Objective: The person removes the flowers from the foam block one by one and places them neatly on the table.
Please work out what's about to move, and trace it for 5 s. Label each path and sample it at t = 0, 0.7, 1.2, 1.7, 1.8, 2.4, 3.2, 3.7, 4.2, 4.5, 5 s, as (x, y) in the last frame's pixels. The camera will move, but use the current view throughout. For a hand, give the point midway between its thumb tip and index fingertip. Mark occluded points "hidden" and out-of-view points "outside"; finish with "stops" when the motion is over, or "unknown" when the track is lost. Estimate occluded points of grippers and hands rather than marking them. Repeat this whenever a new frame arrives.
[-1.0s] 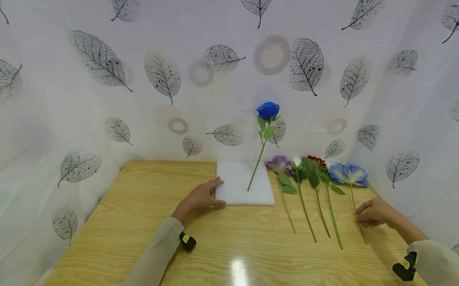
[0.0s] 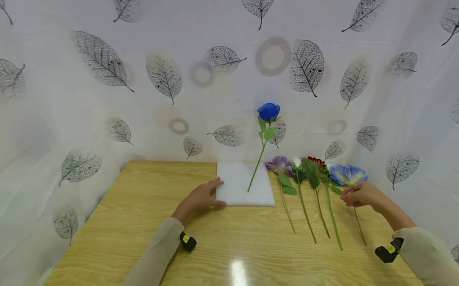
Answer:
right hand: (342, 196) (304, 170) (277, 168) (265, 171) (263, 171) (256, 174) (253, 173) stops

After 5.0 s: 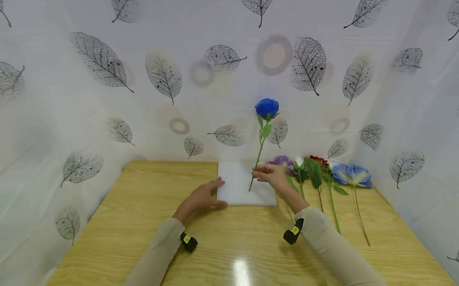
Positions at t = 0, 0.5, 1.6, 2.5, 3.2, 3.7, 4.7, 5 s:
dark blue rose with leafy stem: (263, 140) (259, 139) (264, 144) (296, 149) (332, 157) (346, 165) (348, 182) (348, 185)
right hand: (254, 172) (252, 171) (265, 177) (298, 182) (331, 187) (347, 195) (354, 209) (355, 212)

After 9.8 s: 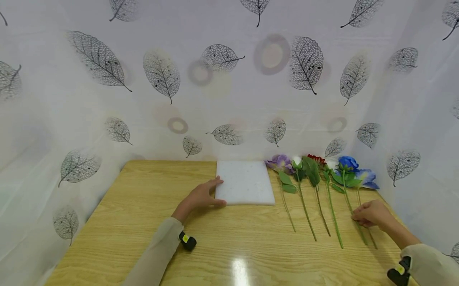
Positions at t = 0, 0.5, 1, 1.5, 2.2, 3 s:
right hand: (353, 217) (349, 216) (349, 215) (349, 214) (344, 199) unknown

